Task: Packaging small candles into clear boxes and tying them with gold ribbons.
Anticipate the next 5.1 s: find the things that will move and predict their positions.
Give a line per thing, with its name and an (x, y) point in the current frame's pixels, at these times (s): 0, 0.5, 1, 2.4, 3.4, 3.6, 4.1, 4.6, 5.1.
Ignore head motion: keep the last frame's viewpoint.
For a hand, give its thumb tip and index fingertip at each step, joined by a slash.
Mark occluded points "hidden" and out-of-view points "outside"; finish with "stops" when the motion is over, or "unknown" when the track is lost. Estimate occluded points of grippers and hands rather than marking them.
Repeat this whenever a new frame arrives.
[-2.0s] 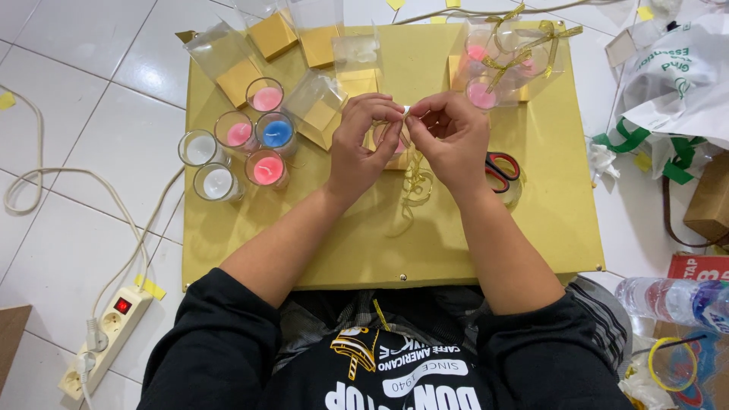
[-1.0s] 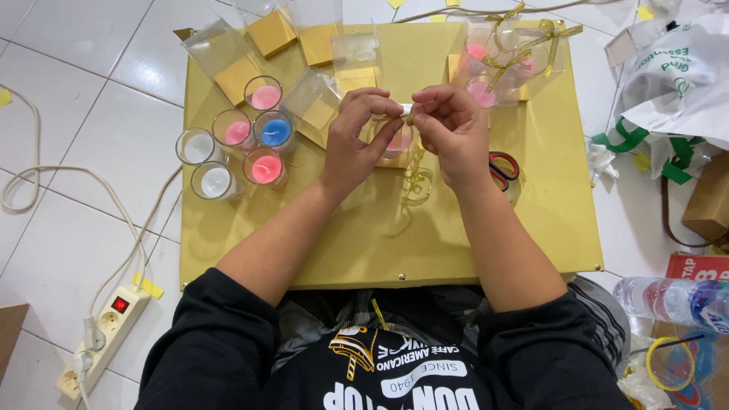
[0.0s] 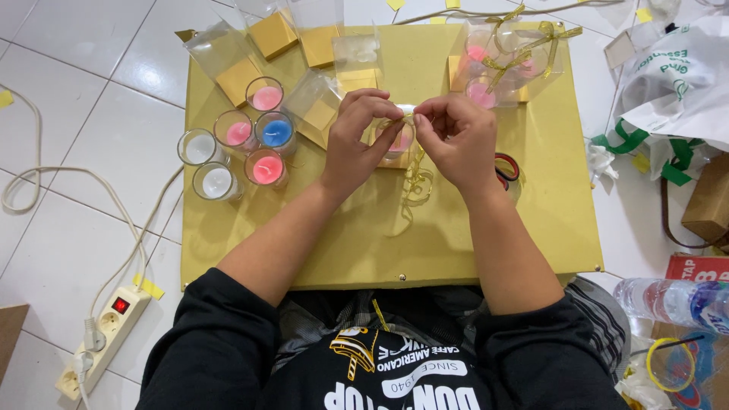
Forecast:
right hand: (418, 116)/(419, 111) (418, 113)/(417, 108) (420, 114)/(421, 98) (412, 120)/(422, 112) (407, 130)/(407, 124) (411, 116)/(408, 120) (413, 117)/(413, 106) (408, 116)/(415, 112) (408, 114)/(417, 116)

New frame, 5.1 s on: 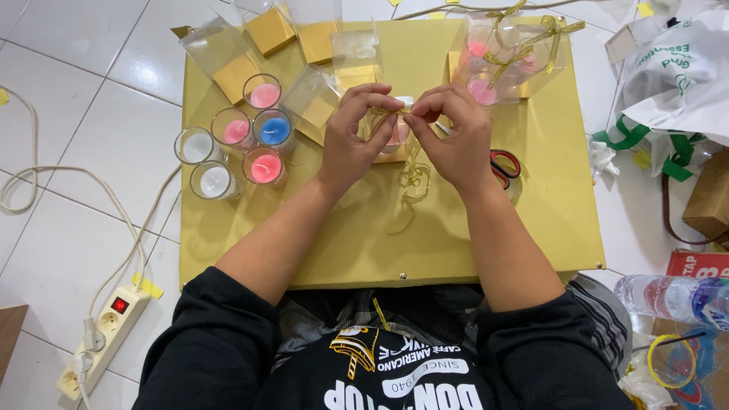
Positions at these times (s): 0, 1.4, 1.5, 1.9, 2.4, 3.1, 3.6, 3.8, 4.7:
left hand: (397, 115)/(399, 108) (402, 118)/(400, 113) (400, 119)/(399, 113) (398, 119)/(398, 114) (392, 123)/(394, 117) (383, 108)/(393, 96) (381, 103)/(388, 92) (376, 101)/(385, 89) (400, 125)/(389, 83)
right hand: (406, 111)/(416, 113) (406, 112)/(409, 101) (407, 109)/(407, 104) (406, 107)/(413, 110) (411, 107)/(417, 115) (396, 114)/(400, 105) (405, 108)/(403, 111) stops

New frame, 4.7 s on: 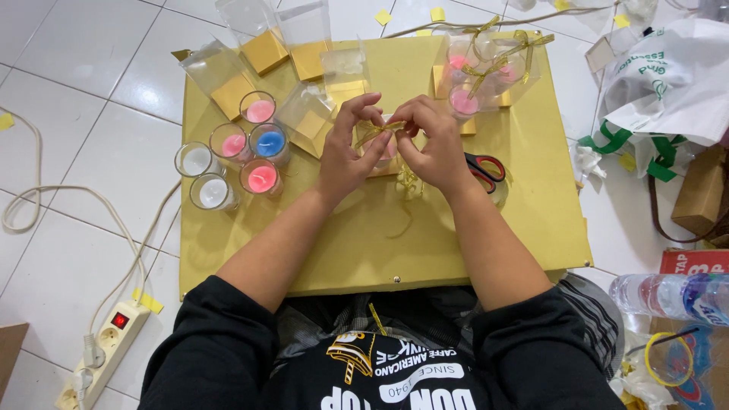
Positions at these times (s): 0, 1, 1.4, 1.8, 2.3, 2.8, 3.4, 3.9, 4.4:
clear gift box with pink candle: (384, 148) (391, 127) (375, 99) (402, 54) (431, 53) (427, 79) (426, 77) stops
gold ribbon bow: (384, 128) (393, 99) (363, 68) (402, 14) (439, 17) (433, 52) (431, 51) stops
left hand: (390, 134)/(378, 94) (392, 153)/(375, 83) (379, 130)/(351, 59) (407, 82)/(379, 12) (432, 74)/(419, 7) (430, 93)/(416, 44) (418, 98)/(402, 42) (371, 121)/(370, 99) (322, 142)/(289, 87)
right hand: (399, 130)/(390, 123) (397, 148)/(417, 81) (409, 161)/(397, 126) (432, 130)/(423, 133) (471, 98)/(482, 65) (453, 95)/(451, 66) (465, 104)/(486, 45) (441, 113)/(437, 82) (393, 136)/(384, 106)

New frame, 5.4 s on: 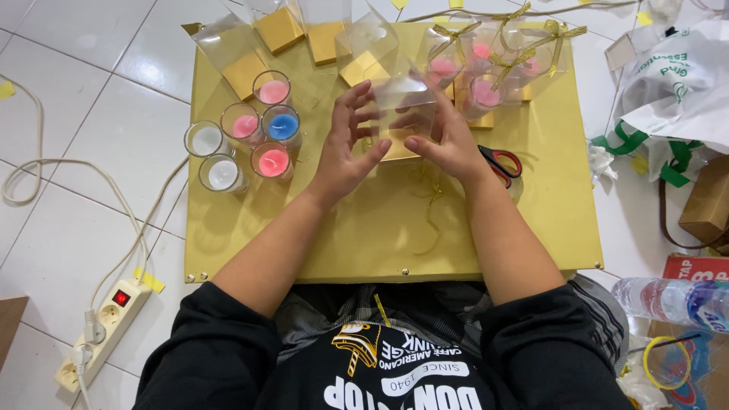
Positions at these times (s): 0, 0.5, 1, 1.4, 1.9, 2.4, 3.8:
loose curly gold ribbon: (428, 188) (428, 188) (428, 188) (428, 188) (428, 188) (326, 210) (425, 160)
empty clear box with gold base: (402, 118) (383, 106) (389, 125) (384, 123) (352, 111) (299, 121) (400, 146)
left hand: (390, 145)/(367, 84) (395, 140)/(348, 81) (383, 132)/(365, 98) (378, 129)/(364, 89) (343, 123)/(316, 97) (247, 131)/(236, 93) (395, 161)/(400, 124)
right hand: (404, 145)/(413, 74) (401, 136)/(416, 89) (400, 141)/(411, 84) (393, 146)/(415, 70) (383, 153)/(391, 145) (323, 229)/(312, 171) (442, 147)/(451, 124)

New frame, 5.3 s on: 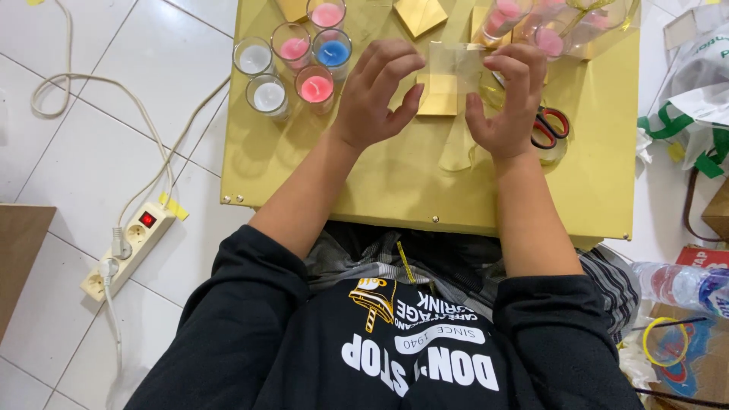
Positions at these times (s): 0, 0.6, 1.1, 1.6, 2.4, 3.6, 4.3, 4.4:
white candle in glass: (269, 97) (269, 93) (280, 102) (343, 110) (514, 0) (496, 6) (475, 14) (473, 18)
left hand: (421, 84)/(423, 60) (278, 119)/(240, 84) (301, 123)/(268, 89) (362, 138)/(335, 93) (455, 42)/outside (457, 34)/outside (474, 33)/outside (469, 39)/outside
right hand: (469, 92)/(485, 62) (357, 115)/(334, 104) (341, 127)/(314, 102) (358, 137)/(357, 80) (490, 37)/outside (492, 33)/outside (473, 35)/outside (470, 37)/outside

